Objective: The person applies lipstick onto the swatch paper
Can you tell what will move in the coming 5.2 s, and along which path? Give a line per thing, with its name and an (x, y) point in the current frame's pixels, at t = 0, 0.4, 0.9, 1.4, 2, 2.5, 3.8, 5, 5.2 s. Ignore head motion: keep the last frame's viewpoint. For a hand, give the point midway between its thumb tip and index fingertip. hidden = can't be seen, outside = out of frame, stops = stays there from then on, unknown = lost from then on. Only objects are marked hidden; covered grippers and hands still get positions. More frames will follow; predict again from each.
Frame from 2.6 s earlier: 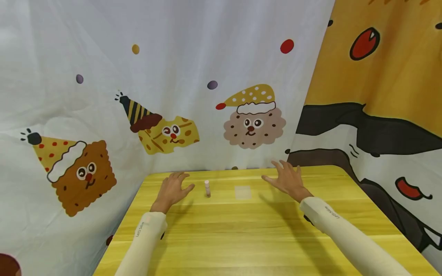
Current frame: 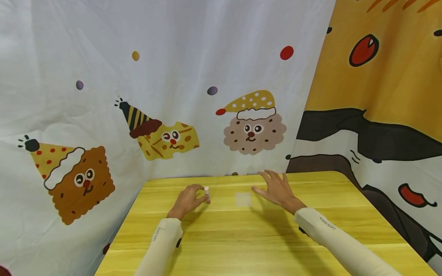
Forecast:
pink lipstick tube: (208, 198) (207, 197) (208, 198) (207, 198) (209, 196) (213, 193) (226, 194) stops
pink lipstick cap with applicator wand: (207, 189) (207, 189) (207, 190) (207, 190) (211, 189) (216, 189) (231, 191) stops
left hand: (208, 195) (209, 196) (210, 198) (209, 197) (212, 195) (216, 194) (230, 195) stops
right hand: (256, 181) (257, 183) (255, 185) (255, 186) (256, 185) (250, 187) (237, 188) stops

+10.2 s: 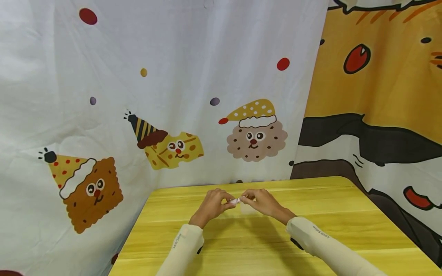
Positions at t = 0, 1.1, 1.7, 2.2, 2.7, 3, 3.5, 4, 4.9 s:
pink lipstick tube: (233, 202) (233, 202) (233, 202) (233, 202) (233, 202) (233, 203) (232, 203) (231, 203) (224, 205)
left hand: (236, 205) (236, 205) (236, 205) (236, 205) (236, 205) (236, 206) (234, 207) (232, 207) (226, 209)

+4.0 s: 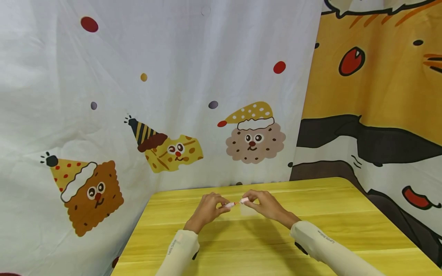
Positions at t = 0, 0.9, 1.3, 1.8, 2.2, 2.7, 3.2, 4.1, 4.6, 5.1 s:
pink lipstick tube: (230, 205) (224, 207) (219, 208) (216, 207) (212, 208) (205, 210) (202, 212) stops
pink lipstick cap with applicator wand: (244, 200) (244, 199) (246, 200) (249, 199) (252, 200) stops
left hand: (231, 208) (225, 210) (221, 211) (217, 211) (214, 212) (207, 211) (204, 212) (203, 212) (202, 210) (205, 202)
right hand: (244, 202) (246, 201) (248, 201) (251, 201) (254, 201) stops

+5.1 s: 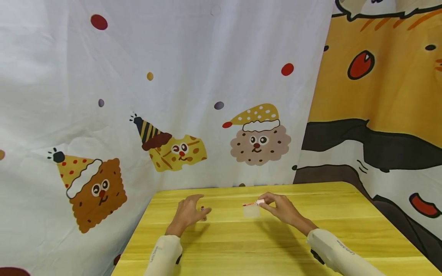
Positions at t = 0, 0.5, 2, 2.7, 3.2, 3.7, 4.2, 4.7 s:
pink lipstick cap with applicator wand: (258, 202) (262, 201) (269, 201) (270, 202) (270, 201) (269, 201) (265, 201) (265, 201)
left hand: (208, 203) (219, 198) (243, 206) (247, 210) stops
right hand: (260, 204) (265, 203) (271, 203) (271, 204) (272, 204) (271, 204) (267, 203) (266, 203)

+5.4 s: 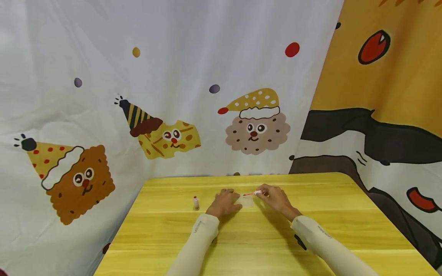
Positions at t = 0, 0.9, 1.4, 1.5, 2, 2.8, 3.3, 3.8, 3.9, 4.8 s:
pink lipstick cap with applicator wand: (256, 192) (256, 194) (257, 197) (257, 197) (257, 198) (257, 199) (260, 195) stops
left hand: (242, 201) (242, 201) (242, 201) (242, 202) (242, 202) (242, 201) (242, 202) (242, 201) (241, 201) (232, 195)
right hand: (258, 194) (258, 196) (259, 198) (259, 198) (259, 199) (259, 200) (262, 197) stops

